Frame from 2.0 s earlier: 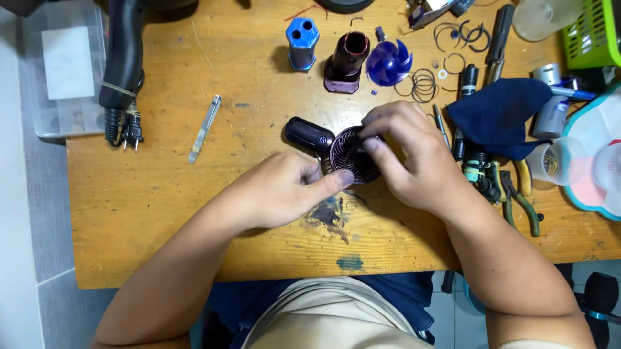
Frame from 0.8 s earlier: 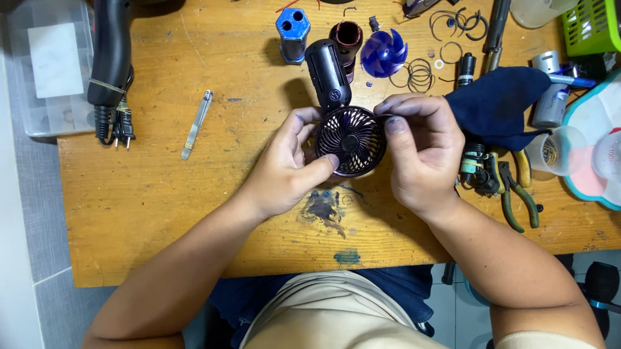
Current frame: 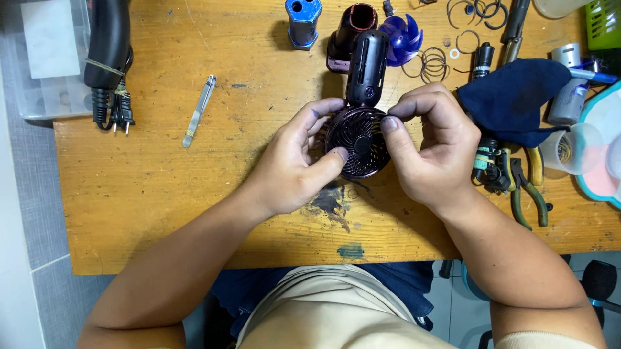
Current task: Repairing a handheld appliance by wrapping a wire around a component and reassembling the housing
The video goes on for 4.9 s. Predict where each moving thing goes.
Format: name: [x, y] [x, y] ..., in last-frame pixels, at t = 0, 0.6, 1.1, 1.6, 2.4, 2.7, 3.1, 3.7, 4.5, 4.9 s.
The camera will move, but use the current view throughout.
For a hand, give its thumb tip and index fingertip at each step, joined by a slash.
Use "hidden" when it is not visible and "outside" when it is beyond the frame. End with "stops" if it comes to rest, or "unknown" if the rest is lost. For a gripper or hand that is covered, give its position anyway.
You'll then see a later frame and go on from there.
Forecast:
black handheld fan: [361, 124] [366, 131] [369, 134] [366, 134] [360, 131] [355, 129] [349, 126] [349, 124] [352, 127] [355, 128]
left hand: [340, 153]/[345, 105] [344, 158]/[352, 110] [341, 158]/[354, 112] [342, 148]/[356, 105] [346, 140]/[354, 110] [336, 131]/[346, 108] [326, 123]/[336, 102] [329, 127]/[336, 103] [334, 135]/[341, 108] [335, 137]/[341, 112]
right hand: [389, 115]/[397, 113] [388, 117]/[393, 115] [389, 115]/[395, 115] [385, 120]/[395, 121] [378, 133]/[389, 137] [366, 134]/[375, 131] [387, 125]/[384, 117] [372, 133]/[371, 125] [370, 135]/[375, 128] [374, 138]/[377, 126]

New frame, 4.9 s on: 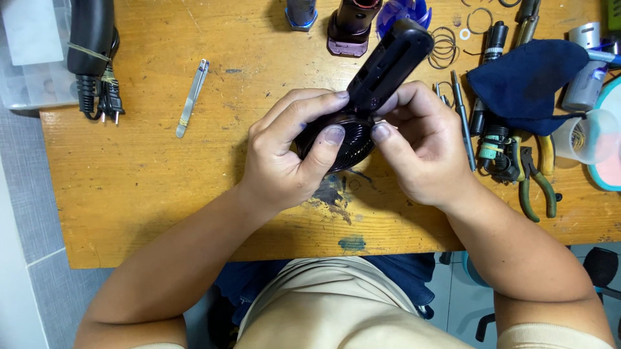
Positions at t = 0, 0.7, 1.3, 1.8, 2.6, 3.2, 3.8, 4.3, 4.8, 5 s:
black handheld fan: [357, 116] [368, 122] [374, 124] [266, 151] [355, 108] [368, 109] [374, 115] [364, 134] [357, 104] [357, 106]
left hand: [335, 126]/[342, 98] [345, 140]/[353, 115] [334, 130]/[358, 98] [240, 170]/[240, 134] [332, 138]/[334, 89] [356, 139]/[361, 108] [375, 159]/[358, 121] [376, 179]/[353, 159] [359, 145]/[352, 120] [354, 146]/[353, 127]
right hand: [378, 126]/[380, 113] [372, 138]/[363, 121] [400, 121]/[376, 101] [282, 154]/[271, 128] [374, 135]/[360, 86] [410, 115]/[372, 88] [429, 96]/[380, 104] [405, 104]/[377, 115] [425, 92]/[371, 71] [422, 99]/[379, 67]

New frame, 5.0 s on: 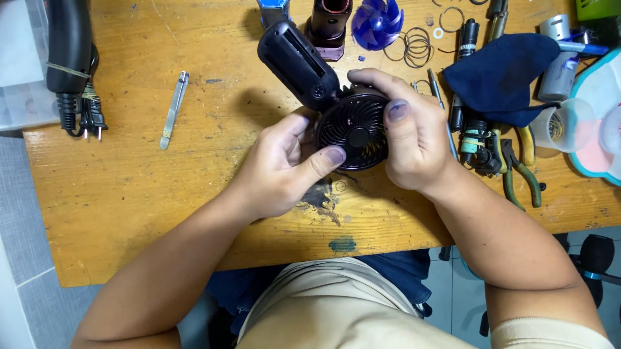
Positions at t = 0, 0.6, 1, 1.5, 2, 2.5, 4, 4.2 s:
black handheld fan: [338, 113] [330, 124] [313, 100] [318, 101] [306, 94] [313, 98] [324, 112] [330, 109]
left hand: [338, 152]/[337, 133] [323, 138]/[318, 154] [290, 111]/[282, 141] [303, 115]/[310, 128] [290, 91]/[311, 104] [298, 95]/[323, 107] [278, 88]/[278, 160] [334, 177]/[297, 118]
right hand: [396, 105]/[356, 75] [382, 123]/[351, 89] [375, 134]/[363, 58] [377, 118]/[359, 62] [329, 152]/[354, 119] [346, 140]/[358, 124] [344, 158]/[374, 130] [346, 159]/[380, 126]

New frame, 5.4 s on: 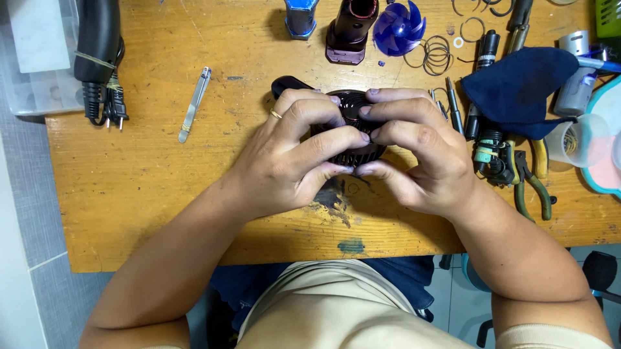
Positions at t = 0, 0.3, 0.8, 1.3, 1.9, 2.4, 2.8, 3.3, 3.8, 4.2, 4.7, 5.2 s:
black handheld fan: [347, 120] [349, 120] [349, 124] [352, 129] [354, 131] [361, 133] [355, 125] [358, 127] [358, 125] [360, 131] [363, 135] [361, 137]
left hand: [351, 157]/[360, 137] [353, 155]/[361, 139] [352, 174]/[330, 127] [359, 177]/[339, 120] [346, 160]/[332, 127] [334, 144]/[335, 112] [309, 137]/[343, 118] [328, 144]/[336, 117] [341, 148]/[351, 123] [342, 149]/[351, 135] [337, 152]/[356, 141] [347, 154]/[356, 137]
right hand: [362, 170]/[377, 139] [361, 170]/[376, 141] [367, 174]/[396, 134] [365, 178]/[382, 140] [369, 186]/[390, 134] [377, 157]/[398, 119] [376, 157]/[387, 125] [368, 161]/[407, 117] [368, 157]/[385, 120] [365, 170]/[393, 130] [363, 192]/[386, 145] [358, 185]/[383, 144]

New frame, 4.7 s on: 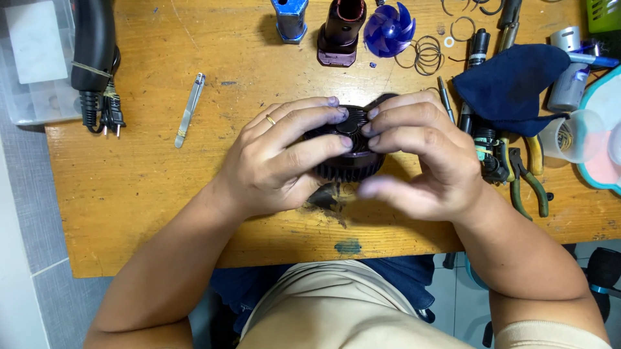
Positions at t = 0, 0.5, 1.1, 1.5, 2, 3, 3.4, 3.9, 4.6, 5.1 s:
black handheld fan: [352, 136] [351, 138] [351, 142] [352, 134] [354, 139] [324, 120] [331, 137] [315, 136] [299, 125] [304, 133]
left hand: [328, 154]/[345, 142] [338, 156]/[346, 139] [331, 157]/[351, 134] [318, 147]/[349, 142] [328, 160]/[340, 164] [316, 122]/[305, 74] [325, 138]/[318, 85] [316, 126]/[313, 74] [305, 110]/[308, 96] [307, 122]/[323, 97]
right hand: [355, 192]/[375, 145] [350, 186]/[373, 144] [350, 182]/[372, 137] [351, 184]/[365, 144] [372, 166]/[391, 136] [456, 50]/[459, 33] [430, 57]/[453, 55] [424, 59]/[432, 70] [421, 115]/[393, 128] [381, 119]/[377, 65]

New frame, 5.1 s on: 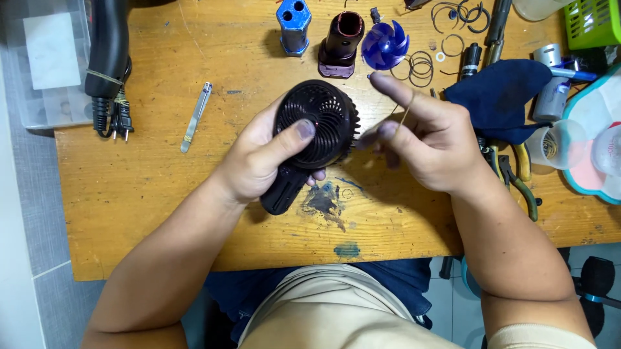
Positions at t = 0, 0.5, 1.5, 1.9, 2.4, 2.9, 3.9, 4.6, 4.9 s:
black handheld fan: [309, 139] [334, 145] [384, 97] [378, 117] [347, 147] [341, 153] [344, 149] [340, 161] [337, 160]
thin tan rubber band: [404, 114] [382, 134] [416, 160] [441, 117] [403, 128] [391, 135] [395, 137] [385, 154] [382, 159]
left hand: [312, 127]/[326, 106] [341, 156]/[338, 104] [320, 142]/[306, 69] [340, 161]/[333, 114] [350, 178]/[340, 120] [348, 174]/[339, 124] [350, 179]/[342, 124] [339, 183]/[339, 139] [339, 184]/[337, 140]
right hand: [380, 126]/[376, 77] [361, 159]/[346, 107] [411, 106]/[407, 87] [410, 131]/[406, 76] [365, 159]/[362, 115] [354, 167]/[353, 123] [360, 169]/[359, 125] [355, 186]/[354, 134] [360, 209]/[361, 129]

